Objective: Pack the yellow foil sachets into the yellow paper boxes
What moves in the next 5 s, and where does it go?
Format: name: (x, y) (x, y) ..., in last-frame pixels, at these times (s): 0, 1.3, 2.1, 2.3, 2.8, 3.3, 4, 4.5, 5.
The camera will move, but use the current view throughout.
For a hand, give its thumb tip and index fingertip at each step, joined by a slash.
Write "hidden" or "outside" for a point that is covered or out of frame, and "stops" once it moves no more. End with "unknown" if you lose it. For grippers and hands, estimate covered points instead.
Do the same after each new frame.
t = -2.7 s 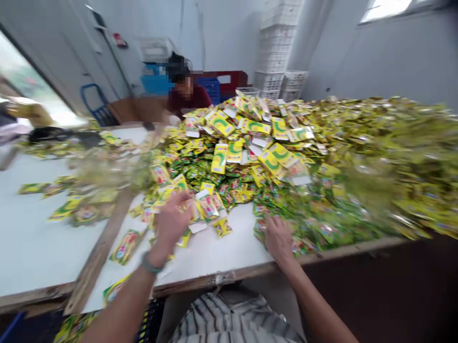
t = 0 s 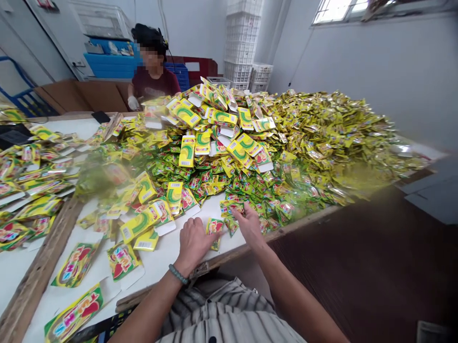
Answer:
yellow paper box: (213, 232) (201, 235) (190, 241) (191, 239) (189, 241) (187, 240) hidden hidden hidden
bunch of yellow and green foil sachets: (231, 219) (213, 225) (207, 227) (207, 225) hidden hidden hidden hidden hidden
left hand: (216, 230)/(204, 227) (209, 231)/(207, 225) (204, 232)/(201, 225) (203, 231)/(200, 224) (203, 231)/(200, 226) (202, 230)/(198, 225) (90, 167)/(32, 153) (179, 205)/(192, 189) (195, 201)/(198, 196)
right hand: (232, 209)/(232, 209) (217, 221)/(215, 227) (211, 229)/(208, 233) (212, 230)/(211, 230) (203, 235)/(203, 243) (203, 234)/(205, 224) (230, 212)/(231, 212) (197, 195)/(202, 200) (225, 203)/(227, 196)

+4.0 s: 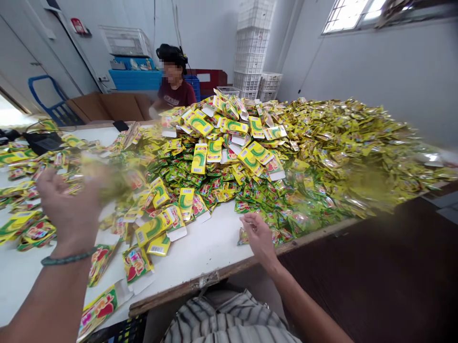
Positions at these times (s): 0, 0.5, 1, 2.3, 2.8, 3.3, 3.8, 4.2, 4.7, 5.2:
yellow paper box: hidden hidden hidden (209, 213) (209, 213) (209, 213) (209, 213) (211, 210) (219, 218) (215, 227)
bunch of yellow and green foil sachets: hidden hidden hidden (233, 223) (225, 232) (220, 234) (220, 236) (235, 229) (241, 203) (237, 205)
left hand: (113, 173)/(67, 160) (190, 211)/(202, 196) (205, 207)/(208, 203) (239, 229)/(233, 229) (226, 228)/(224, 230) (216, 226)/(214, 232) (222, 231)/(213, 235) (214, 214)/(208, 210) (224, 217)/(223, 211) (222, 225)/(218, 218)
right hand: (241, 221)/(241, 220) (207, 201)/(212, 206) (235, 210)/(237, 204) (240, 213)/(236, 214) (226, 229)/(224, 227) (219, 227)/(219, 227) (218, 232)/(219, 226) (231, 224)/(234, 226) (241, 203)/(241, 200) (237, 204)/(236, 202)

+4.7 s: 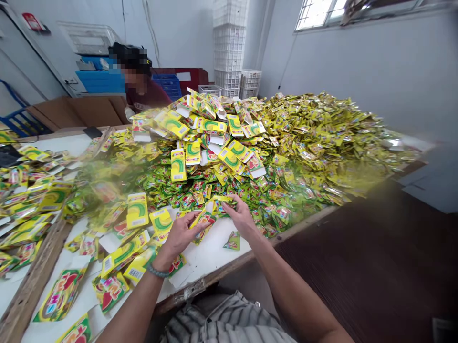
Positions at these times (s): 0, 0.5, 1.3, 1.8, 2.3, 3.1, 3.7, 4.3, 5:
yellow paper box: (203, 223) (198, 233) (195, 249) (203, 250) (200, 255) (77, 203) (57, 195) stops
bunch of yellow and green foil sachets: (223, 205) (217, 208) (202, 222) (210, 231) (205, 239) hidden hidden hidden hidden
bunch of yellow and green foil sachets: hidden hidden hidden hidden hidden (211, 205) (213, 209) (202, 225) (201, 223)
left hand: (206, 222)/(206, 215) (203, 231)/(200, 224) (198, 234)/(198, 234) (212, 247)/(205, 235) (206, 247)/(204, 237) (94, 202)/(78, 202) (188, 217)/(193, 212) (202, 212)/(200, 220) (204, 217)/(201, 221)
right hand: (222, 205)/(223, 202) (216, 208)/(217, 205) (203, 226)/(198, 215) (206, 227)/(207, 230) (205, 236)/(205, 242) (212, 210)/(206, 205) (217, 210)/(211, 205) (202, 228)/(206, 218) (206, 216)/(209, 203)

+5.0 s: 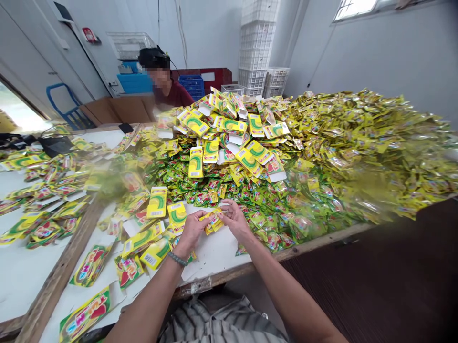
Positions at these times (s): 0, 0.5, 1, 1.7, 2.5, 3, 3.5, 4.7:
yellow paper box: (180, 254) (180, 254) (180, 254) (180, 254) (187, 254) (190, 254) (201, 249) (200, 259)
bunch of yellow and green foil sachets: (213, 221) (205, 222) (214, 237) (214, 245) (219, 242) (224, 239) (227, 230) (217, 241)
left hand: (216, 215)/(213, 218) (213, 220)/(208, 217) (220, 238)/(214, 231) (222, 244)/(218, 240) (211, 237)/(210, 228) (184, 254)/(186, 244) (202, 243)/(200, 240) (210, 248)/(209, 239)
right hand: (218, 214)/(222, 202) (225, 207)/(225, 204) (238, 248)/(238, 241) (222, 237)/(224, 241) (216, 243)/(217, 239) (224, 238)/(225, 235) (226, 229)/(228, 229) (218, 239)/(214, 239)

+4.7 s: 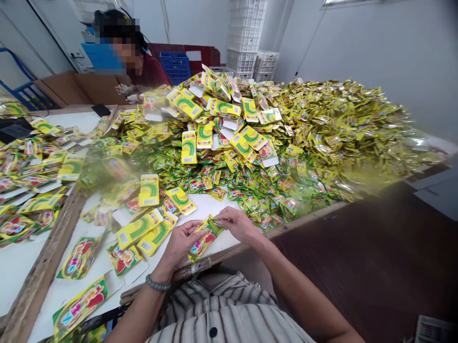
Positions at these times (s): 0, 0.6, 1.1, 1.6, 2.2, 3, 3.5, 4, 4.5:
yellow paper box: (203, 240) (201, 245) (192, 235) hidden hidden hidden hidden hidden hidden
yellow paper box: (181, 200) (181, 200) (181, 200) (181, 200) (181, 200) (181, 200) (189, 200) (206, 211) (204, 215)
bunch of yellow foil sachets: (217, 194) (217, 194) (217, 194) (210, 202) (221, 194) (213, 205) (220, 197) (218, 199) (217, 204)
left hand: (209, 231)/(206, 223) (211, 233)/(210, 227) (203, 225)/(202, 221) (121, 180)/(115, 171) (194, 195)/(198, 182) (210, 206)/(207, 201) (178, 201)/(189, 196) (200, 206)/(200, 206) (198, 210)/(197, 210)
right hand: (215, 223)/(212, 223) (217, 234)/(212, 232) (200, 226)/(200, 213) (215, 211)/(208, 202) (218, 194)/(219, 195) (214, 200)/(217, 201) (221, 192)/(223, 194) (219, 196)/(221, 196) (218, 201)/(215, 197)

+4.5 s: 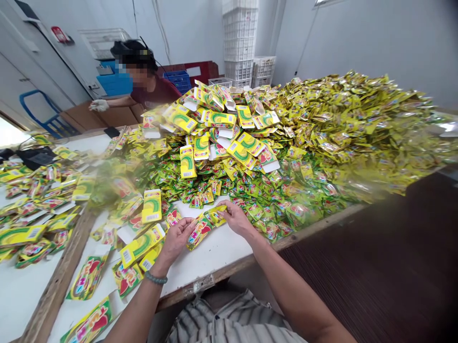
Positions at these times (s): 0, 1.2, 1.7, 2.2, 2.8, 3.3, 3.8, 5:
bunch of yellow foil sachets: (218, 215) (207, 218) hidden hidden hidden hidden hidden hidden
bunch of yellow and green foil sachets: hidden hidden hidden hidden (208, 211) (215, 204) (208, 211) (207, 214)
right hand: (219, 212)/(216, 208) (209, 217)/(213, 218) (208, 214)/(207, 214) (209, 203)/(203, 203) (205, 208)/(207, 202) (212, 201)/(216, 200) (207, 208)/(213, 207) (203, 214)/(213, 212)

